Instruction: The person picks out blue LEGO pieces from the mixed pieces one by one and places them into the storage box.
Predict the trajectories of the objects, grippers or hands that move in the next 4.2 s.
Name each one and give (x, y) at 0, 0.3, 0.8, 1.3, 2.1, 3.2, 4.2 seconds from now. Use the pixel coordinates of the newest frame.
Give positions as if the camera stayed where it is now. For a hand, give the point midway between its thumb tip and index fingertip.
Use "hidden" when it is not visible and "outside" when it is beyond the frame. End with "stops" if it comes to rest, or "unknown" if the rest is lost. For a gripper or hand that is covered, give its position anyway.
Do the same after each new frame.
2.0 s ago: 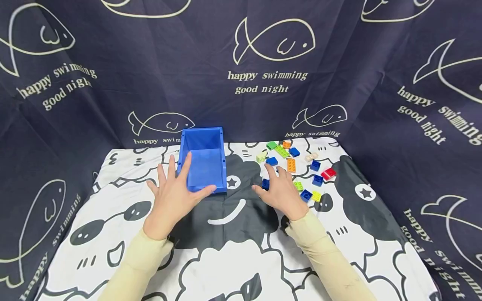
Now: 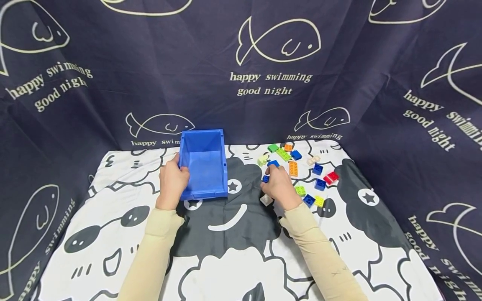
blue square LEGO brick: (266, 179) (262, 169) (250, 156) (234, 148) (208, 146) hidden hidden
right hand: (269, 179) (266, 170) (252, 155) (236, 147) (208, 147) (201, 168) (202, 175)

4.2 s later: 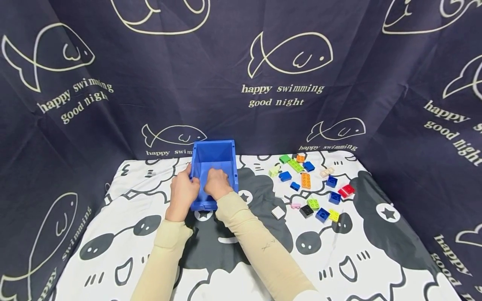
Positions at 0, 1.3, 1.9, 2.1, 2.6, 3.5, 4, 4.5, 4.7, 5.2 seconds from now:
wide blue LEGO brick: (285, 176) (285, 176) (285, 176) (285, 176) (285, 176) (283, 174) (282, 174) (283, 172) (283, 170) (281, 165)
right hand: (213, 184) (248, 158) (280, 157) (287, 161) (290, 168) (287, 173) (288, 176) (288, 173) (288, 171) (286, 163)

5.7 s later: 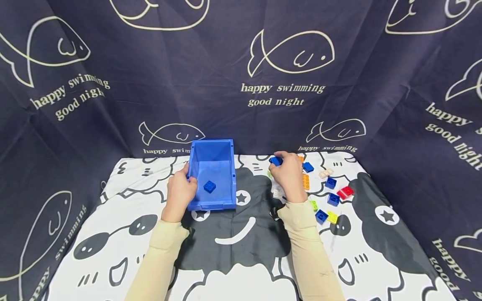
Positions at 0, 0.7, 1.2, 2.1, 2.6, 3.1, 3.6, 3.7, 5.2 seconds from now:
wide blue LEGO brick: (276, 161) (271, 158) (264, 155) (240, 159) (221, 170) (214, 178) (213, 182) (213, 182) (219, 197)
right hand: (279, 160) (273, 156) (267, 153) (243, 158) (223, 169) (216, 177) (215, 181) (215, 181) (243, 161)

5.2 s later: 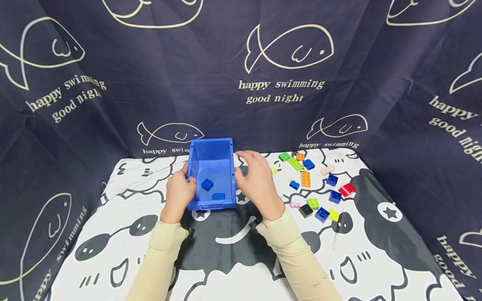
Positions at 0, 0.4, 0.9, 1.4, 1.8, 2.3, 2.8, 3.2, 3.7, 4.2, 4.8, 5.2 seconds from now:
small blue LEGO brick: (294, 185) (294, 185) (294, 185) (294, 185) (294, 185) hidden hidden hidden (289, 165) (279, 161) (254, 156) (242, 154)
right hand: (241, 160) (273, 153) (296, 164) (296, 175) (295, 182) (296, 184) (295, 185) (293, 179) (291, 168) (281, 160) (256, 155) (243, 152)

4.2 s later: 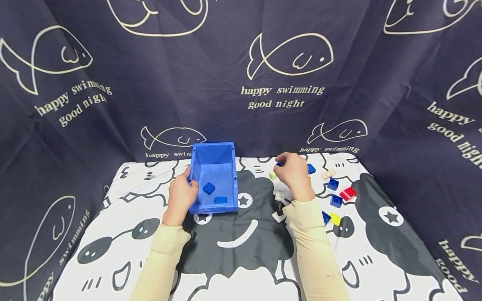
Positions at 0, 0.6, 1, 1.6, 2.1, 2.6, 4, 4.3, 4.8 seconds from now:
small blue LEGO brick: (280, 164) (256, 159) (244, 157) (231, 158) (224, 159) (222, 161) (224, 188) stops
right hand: (282, 164) (257, 158) (245, 156) (231, 157) (224, 159) (223, 161) (227, 161) (235, 158) (253, 158)

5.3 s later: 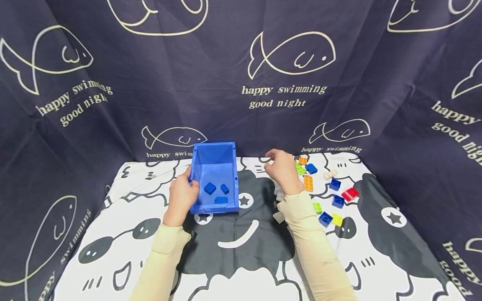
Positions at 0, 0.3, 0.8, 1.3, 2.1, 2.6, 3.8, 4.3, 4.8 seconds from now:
blue LEGO brick: (311, 169) (311, 169) hidden hidden hidden hidden (300, 151) (283, 142) (256, 140)
right hand: (273, 160) (284, 159) (300, 158) (313, 163) (312, 167) (314, 169) (305, 154) (287, 142) (259, 140)

